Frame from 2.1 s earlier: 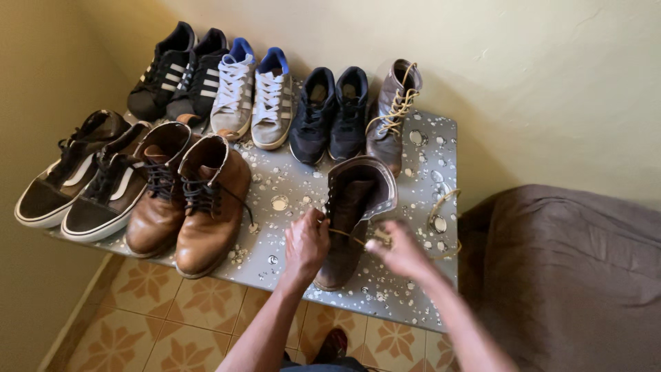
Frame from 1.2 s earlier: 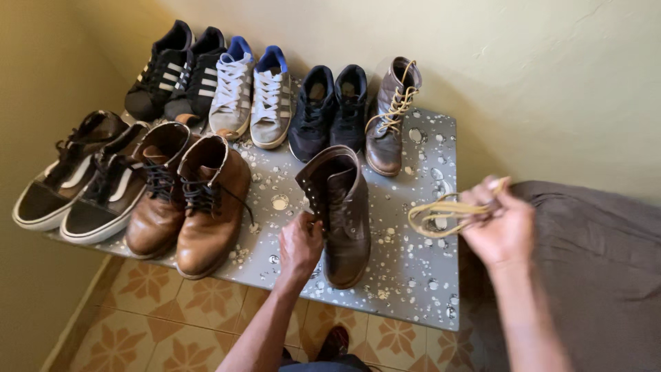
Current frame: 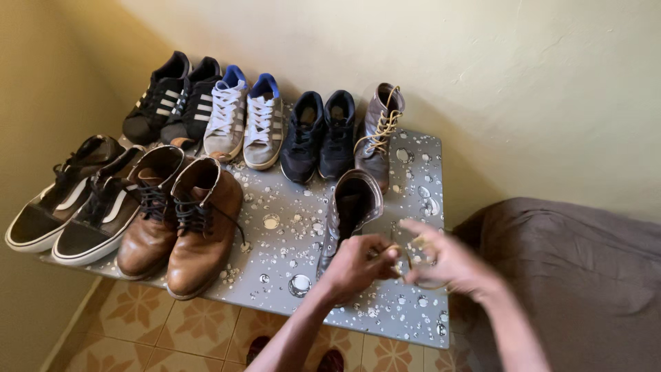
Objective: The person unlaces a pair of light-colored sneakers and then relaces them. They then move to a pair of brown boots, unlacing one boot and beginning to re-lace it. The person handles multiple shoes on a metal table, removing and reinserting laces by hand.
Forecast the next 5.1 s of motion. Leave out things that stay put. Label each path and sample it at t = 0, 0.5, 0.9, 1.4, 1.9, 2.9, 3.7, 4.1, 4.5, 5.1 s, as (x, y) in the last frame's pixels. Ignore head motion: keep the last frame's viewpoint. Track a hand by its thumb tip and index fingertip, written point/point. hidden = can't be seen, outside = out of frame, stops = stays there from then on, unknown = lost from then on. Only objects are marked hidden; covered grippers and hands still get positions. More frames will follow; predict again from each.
dark brown leather boot: (349, 222) (349, 222) (349, 222) (349, 222) (349, 222) (382, 230) (477, 185) (432, 188) (452, 161) (439, 152)
yellow bootlace: (411, 263) (419, 248) (413, 277) (400, 268) (324, 255) (346, 214) (368, 223) (371, 219) (380, 221) (403, 198)
left hand: (391, 252)/(390, 257) (390, 256)/(382, 258) (408, 296)/(379, 225) (419, 292)/(401, 255) (332, 269)/(333, 264) (347, 209)/(349, 216) (384, 216)/(382, 223) (388, 211)/(386, 219) (397, 212)/(393, 216) (433, 204)/(412, 186)
right hand: (407, 271)/(406, 234) (465, 224)/(457, 249) (416, 228)/(432, 252) (406, 240)/(406, 260) (356, 253)/(373, 237) (391, 247)/(389, 242) (480, 198)/(486, 195) (442, 199)/(449, 197) (457, 171)/(461, 168) (434, 190)/(430, 188)

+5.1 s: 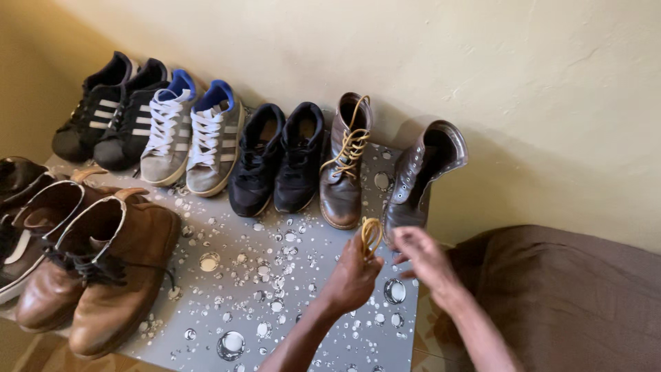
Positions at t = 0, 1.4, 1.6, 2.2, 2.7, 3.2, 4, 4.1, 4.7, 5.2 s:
yellow bootlace: (371, 236) (375, 172) stops
dark brown leather boot: (345, 162) (347, 171) (333, 209) (280, 323) (268, 336) (263, 360) (258, 347) (260, 347) (259, 351) (256, 352)
yellow bootlace: (349, 151) (350, 157) (339, 198) (276, 308) (288, 330) (276, 342) (271, 356) (272, 357) (289, 336) (282, 365)
left hand: (388, 265)/(367, 235) (285, 287)/(290, 273) (269, 293)/(275, 275) (266, 320)/(252, 302) (276, 354)/(280, 334) (290, 311)/(286, 296) (285, 297)/(274, 313) (285, 296)/(274, 313) (288, 315)/(282, 318) (284, 310)/(281, 311)
right hand: (400, 238)/(398, 233) (335, 223)/(337, 230) (314, 270)/(317, 275) outside (309, 333)/(302, 332) (302, 327)/(310, 312) outside/(273, 366) outside (304, 321)/(309, 321) outside

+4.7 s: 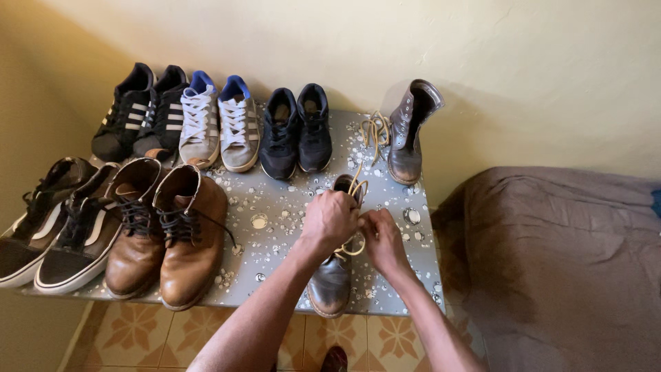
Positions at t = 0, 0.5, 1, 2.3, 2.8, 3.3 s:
yellow bootlace: (352, 240) (355, 256) (345, 246) (345, 255) (342, 233) (343, 226)
left hand: (355, 212)/(350, 218) (353, 207)/(349, 212) (355, 216)/(354, 207) (351, 225)/(355, 210) (343, 222)/(331, 203) (335, 240)/(331, 220)
right hand: (363, 223)/(364, 226) (371, 294)/(370, 299) (357, 225)/(359, 217) (368, 238)/(360, 229) (357, 211)/(368, 211) (347, 216)/(354, 214)

